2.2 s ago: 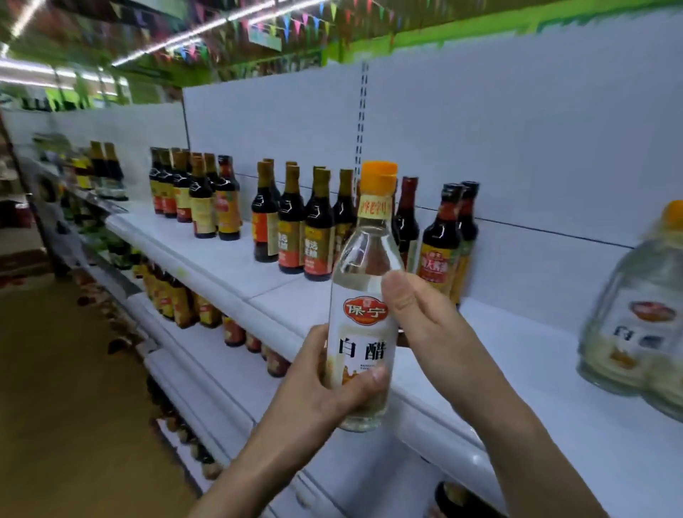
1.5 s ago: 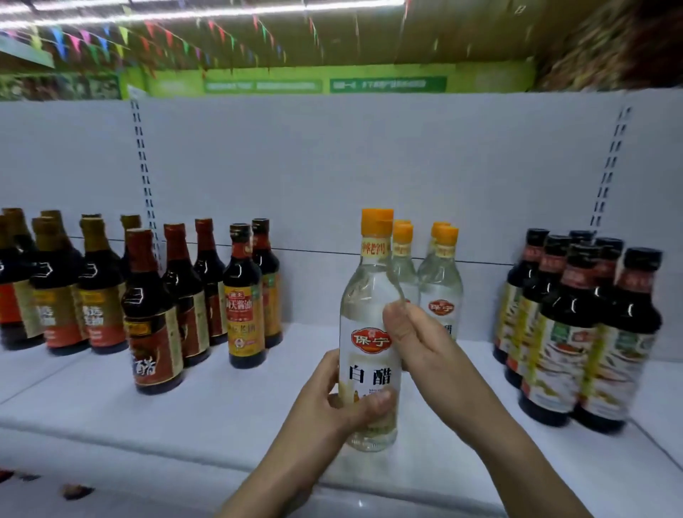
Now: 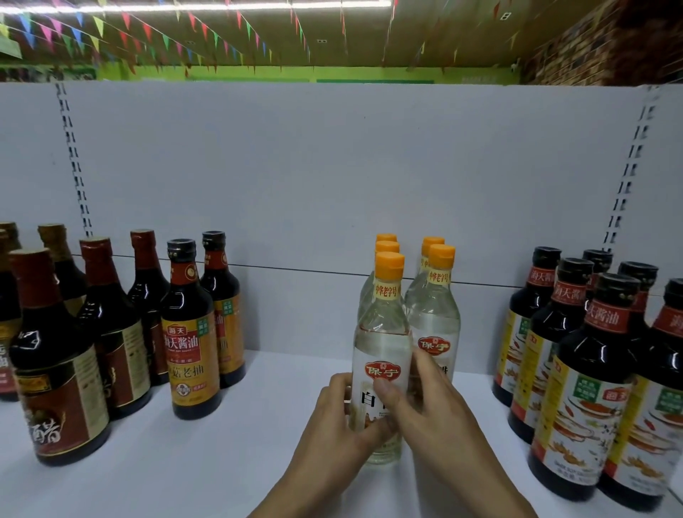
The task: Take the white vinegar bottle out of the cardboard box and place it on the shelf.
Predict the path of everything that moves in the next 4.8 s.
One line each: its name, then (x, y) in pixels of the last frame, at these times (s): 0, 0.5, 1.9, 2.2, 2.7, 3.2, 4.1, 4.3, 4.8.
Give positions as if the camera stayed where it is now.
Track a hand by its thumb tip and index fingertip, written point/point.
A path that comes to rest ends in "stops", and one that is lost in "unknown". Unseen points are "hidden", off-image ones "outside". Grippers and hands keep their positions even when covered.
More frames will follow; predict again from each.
white vinegar bottle with orange cap: (382, 362) (380, 360) (340, 389) hidden hidden hidden hidden hidden hidden
left hand: (403, 413)/(373, 374) (399, 411)/(375, 378) (137, 473)/(131, 433) outside unknown
right hand: (376, 372)/(393, 337) (376, 378)/(392, 340) (155, 449)/(142, 427) outside outside unknown

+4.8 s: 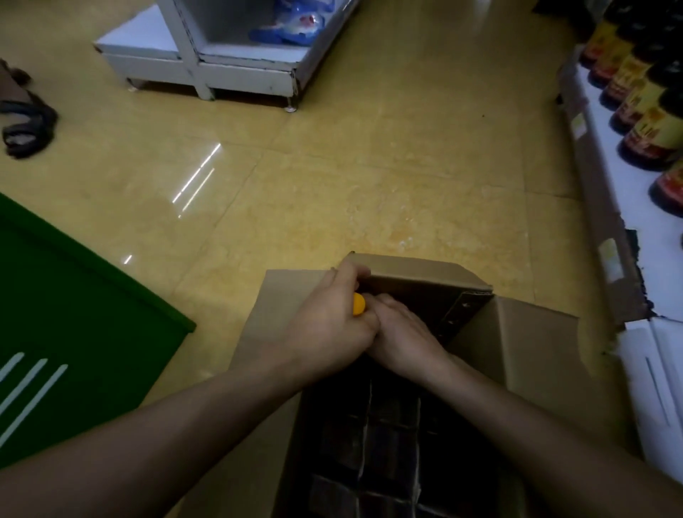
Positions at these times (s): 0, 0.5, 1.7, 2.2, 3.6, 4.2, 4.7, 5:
white vinegar bottle with orange cap: (357, 316) (359, 321) (361, 301) (382, 287) (362, 230) (422, 185) hidden hidden
left hand: (371, 306)/(368, 262) (379, 311)/(374, 264) (385, 324)/(369, 267) (396, 351)/(401, 295) (404, 306)/(384, 251) (445, 358)/(404, 290) unknown
right hand: (354, 326)/(350, 304) (351, 321)/(340, 313) (368, 210)/(357, 212) (421, 144)/(374, 145) (363, 171)/(342, 161) (417, 144)/(384, 160) unknown

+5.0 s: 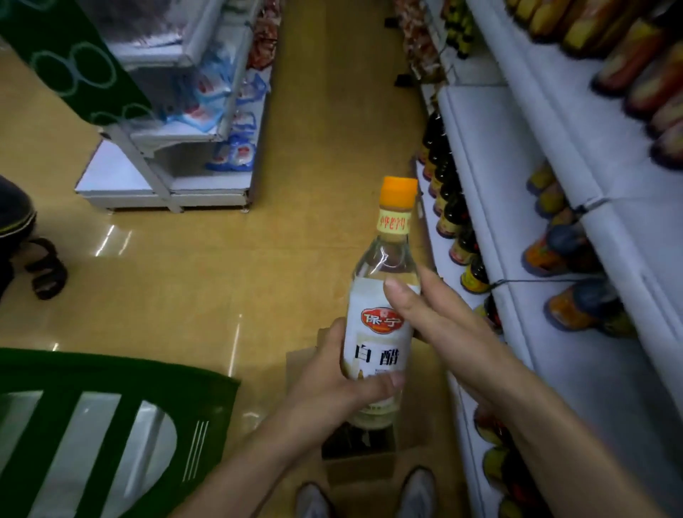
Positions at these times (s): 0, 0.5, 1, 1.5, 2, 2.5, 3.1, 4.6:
white vinegar bottle with orange cap: (382, 311) outside hidden hidden hidden hidden hidden hidden

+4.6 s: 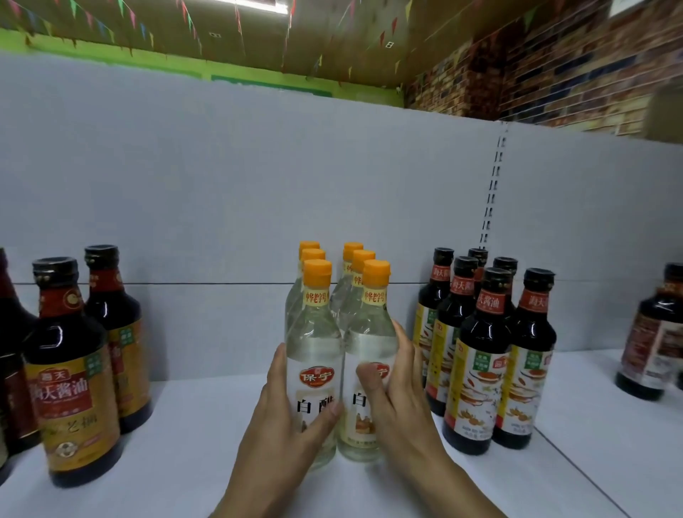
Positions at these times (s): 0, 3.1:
right hand: (365, 360)/(390, 312) (412, 322)/(380, 317)

